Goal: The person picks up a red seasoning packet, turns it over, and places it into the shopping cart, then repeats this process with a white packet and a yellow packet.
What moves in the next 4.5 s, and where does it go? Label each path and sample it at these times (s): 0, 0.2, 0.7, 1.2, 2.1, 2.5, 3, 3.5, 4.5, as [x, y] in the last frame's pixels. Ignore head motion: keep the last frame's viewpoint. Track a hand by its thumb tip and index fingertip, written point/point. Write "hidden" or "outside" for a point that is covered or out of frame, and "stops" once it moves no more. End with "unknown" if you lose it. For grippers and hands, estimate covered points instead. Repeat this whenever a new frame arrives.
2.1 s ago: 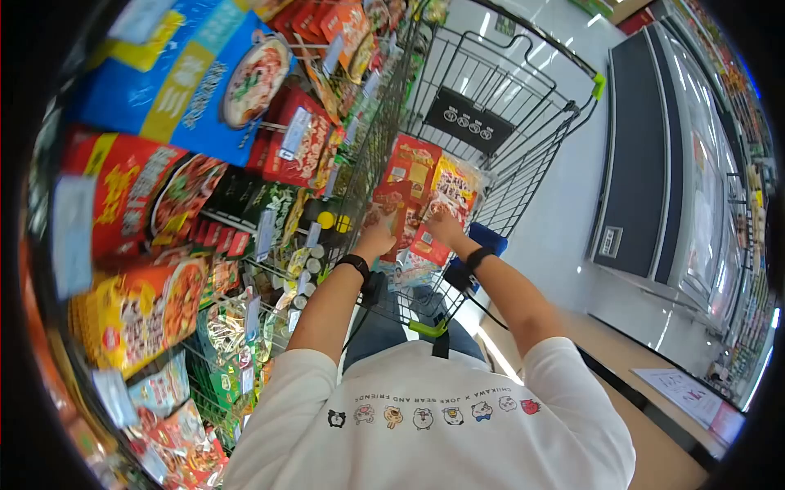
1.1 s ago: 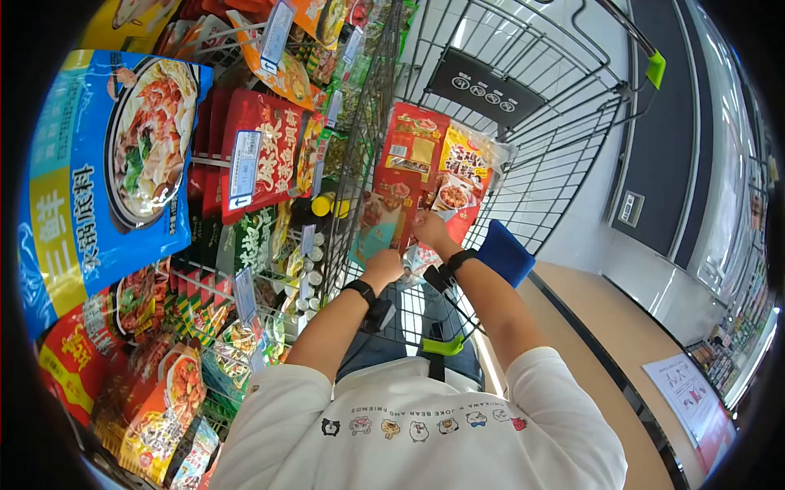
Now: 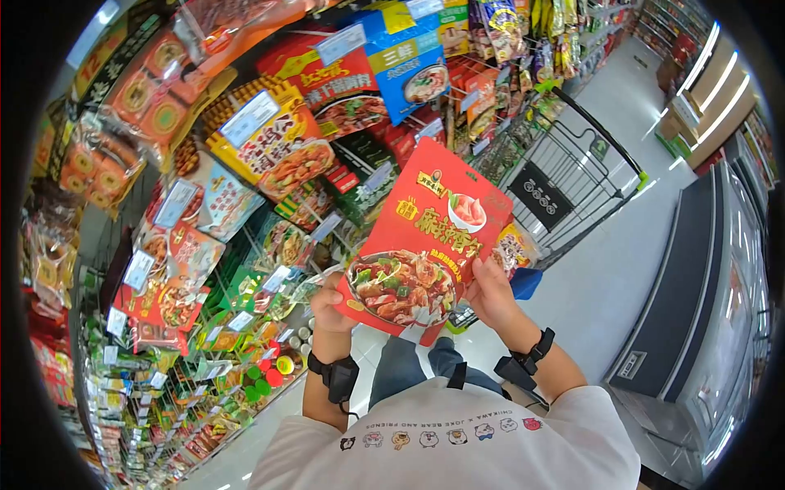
red spicy pot seasoning packet: [424, 243] [396, 251] [241, 373] [215, 378] [202, 343] [195, 327] [195, 326] [193, 323] [221, 311]
left hand: [335, 295]/[354, 290] [322, 319]/[337, 293] [235, 399]/[239, 386] [209, 392]/[202, 377] [202, 349]/[210, 319] unknown
right hand: [477, 259]/[460, 246] [448, 271]/[429, 255] [250, 383]/[251, 376] [222, 391]/[223, 382] [247, 364]/[239, 368] [239, 359]/[224, 367] [234, 352]/[220, 358] [232, 343]/[201, 326] [260, 313]/[253, 308]

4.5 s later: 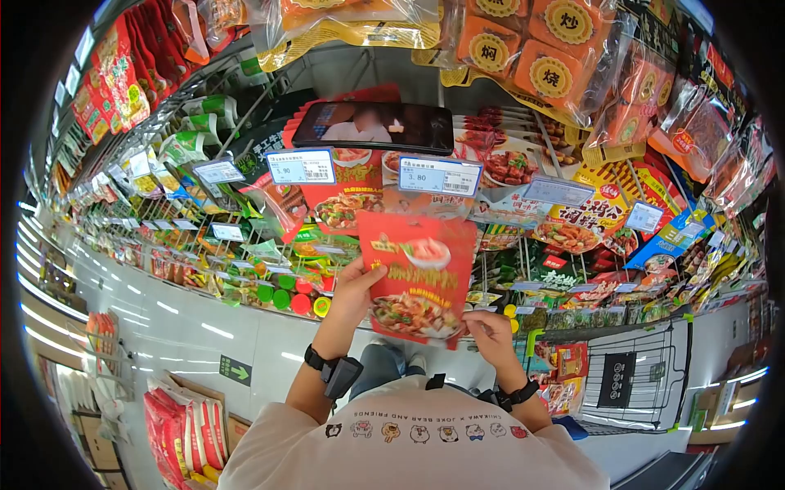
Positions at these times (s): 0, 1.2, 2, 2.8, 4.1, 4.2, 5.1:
red spicy pot seasoning packet: [417, 278] [351, 234] [327, 211] [329, 207] [332, 199] [329, 196] [328, 183]
left hand: [386, 270]/[387, 254] [310, 222]/[317, 213] [291, 195]/[301, 186] [297, 186]/[306, 186] [299, 173]/[307, 178] [296, 168]/[303, 172] [293, 152]/[277, 162]
right hand: [466, 325]/[463, 314] [382, 228]/[374, 230] [365, 203]/[360, 212] [371, 205]/[364, 202] [377, 207]/[369, 212] [375, 203]/[368, 207] [365, 183]/[361, 187]

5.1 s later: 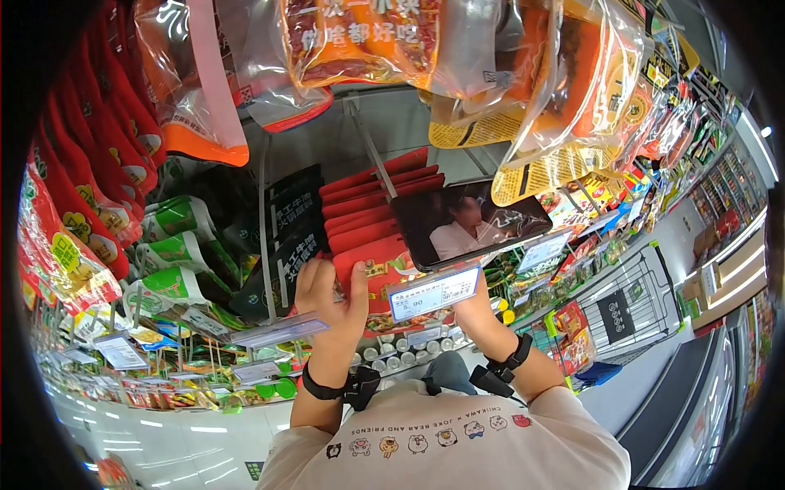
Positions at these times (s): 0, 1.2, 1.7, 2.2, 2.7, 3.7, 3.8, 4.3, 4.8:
red spicy pot seasoning packet: [390, 279] [383, 301] [398, 287] stops
white and light blue rib sauce packet: hidden hidden hidden [557, 335] [557, 335] [560, 335] [565, 333] [618, 325] [646, 330]
left hand: [355, 263]/[338, 281] [362, 300]/[348, 296] [558, 346]/[555, 347] [608, 356]/[604, 353] [573, 349]/[568, 348] [560, 343]/[555, 341] [566, 337]/[560, 335] [620, 323]/[620, 322] [632, 347]/[634, 341]
right hand: [442, 268]/[431, 272] [439, 296]/[440, 299] [533, 352]/[531, 350] [607, 379]/[604, 380] [588, 349]/[587, 351] [560, 353]/[557, 357] [561, 355]/[559, 358] [625, 331]/[616, 331] [666, 343]/[663, 342]

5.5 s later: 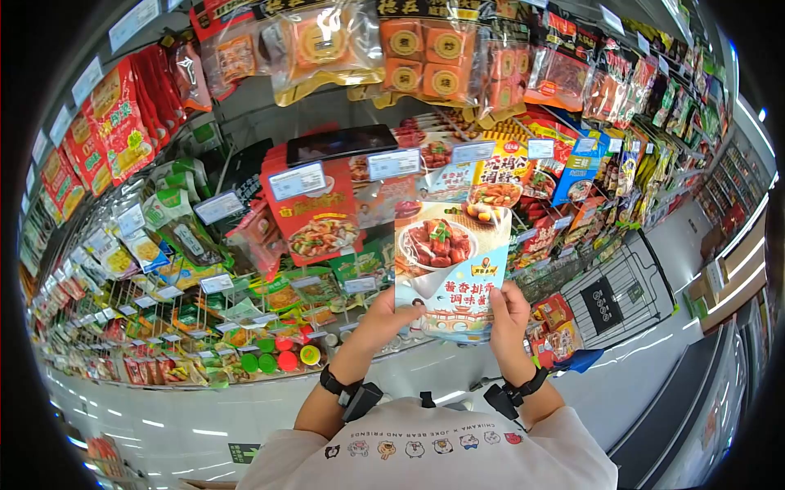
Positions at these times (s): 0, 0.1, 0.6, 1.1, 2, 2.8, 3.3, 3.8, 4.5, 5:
white and light blue rib sauce packet: [450, 272] [440, 275] [438, 283] [457, 257] [474, 264] [472, 229] [456, 208] [463, 207] [488, 311] [444, 296]
left hand: [422, 308]/[422, 296] [411, 312]/[411, 298] [418, 320]/[419, 306] [434, 295]/[434, 280] [447, 288]/[468, 276] [451, 265]/[450, 258] [435, 241]/[436, 241] [440, 243]/[441, 239] [449, 315]/[469, 322] [404, 275]/[431, 285]
right hand: [493, 290]/[487, 289] [483, 294]/[476, 294] [474, 298]/[467, 301] [491, 270]/[487, 274] [455, 252]/[435, 252] [517, 224]/[505, 223] [504, 243]/[496, 247] [509, 249]/[499, 247] [489, 284]/[472, 283] [465, 278]/[458, 264]

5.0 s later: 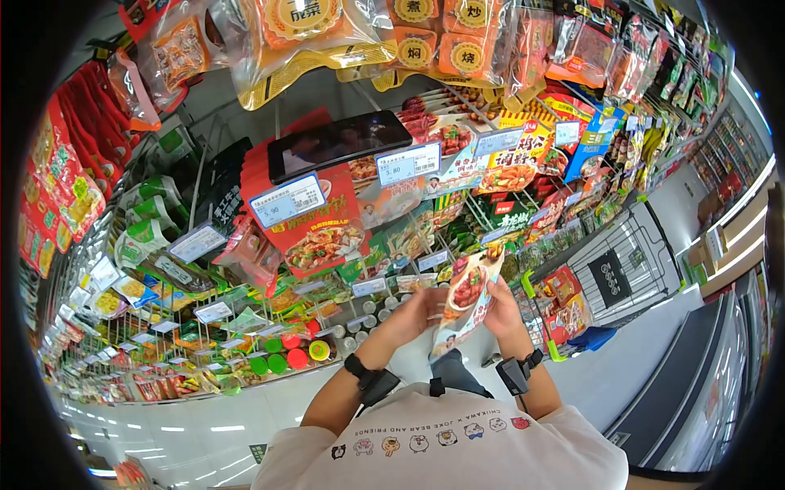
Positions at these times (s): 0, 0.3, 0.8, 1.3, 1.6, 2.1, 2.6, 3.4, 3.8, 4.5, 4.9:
white and light blue rib sauce packet: [466, 300] [478, 231] [487, 173] [481, 156] [481, 153] [469, 155] [463, 149] [458, 165] [456, 170] [454, 163] [452, 165]
left hand: [424, 286]/[453, 291] [450, 229]/[451, 220] [458, 183]/[456, 173] [446, 171]/[442, 161] [447, 161]/[447, 157] [438, 157]/[435, 153] [440, 145]/[432, 149] [441, 197]/[433, 194] [436, 214]/[432, 207] [436, 211]/[433, 203] [456, 240]/[458, 245]
right hand: [490, 281]/[479, 264] [501, 227]/[498, 215] [505, 177]/[503, 170] [497, 164]/[496, 157] [498, 163]/[497, 155] [488, 159]/[488, 151] [483, 153]/[483, 148] [482, 180]/[481, 173] [481, 196]/[480, 195] [477, 194]/[477, 197] [489, 217]/[485, 217]

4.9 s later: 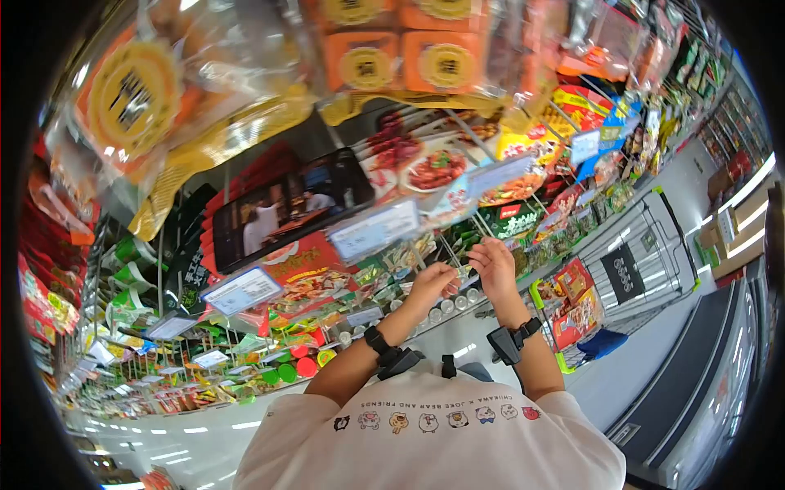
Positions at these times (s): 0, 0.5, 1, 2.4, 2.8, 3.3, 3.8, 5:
white and light blue rib sauce packet: hidden [568, 319] [568, 319] [546, 324] [592, 296] [614, 324] [541, 321] [551, 262]
left hand: [453, 270]/[456, 274] [568, 328]/[565, 330] [571, 319]/[564, 318] [554, 330]/[545, 329] [587, 316]/[585, 313] [590, 349]/[588, 342] [504, 349]/[503, 339] [501, 309]/[489, 301]
right hand: [491, 242]/[486, 241] [573, 342]/[572, 342] [590, 339]/[592, 339] [533, 351]/[533, 351] [565, 325]/[563, 324] [582, 327]/[571, 325] [509, 318]/[500, 313] [572, 286]/[566, 281]

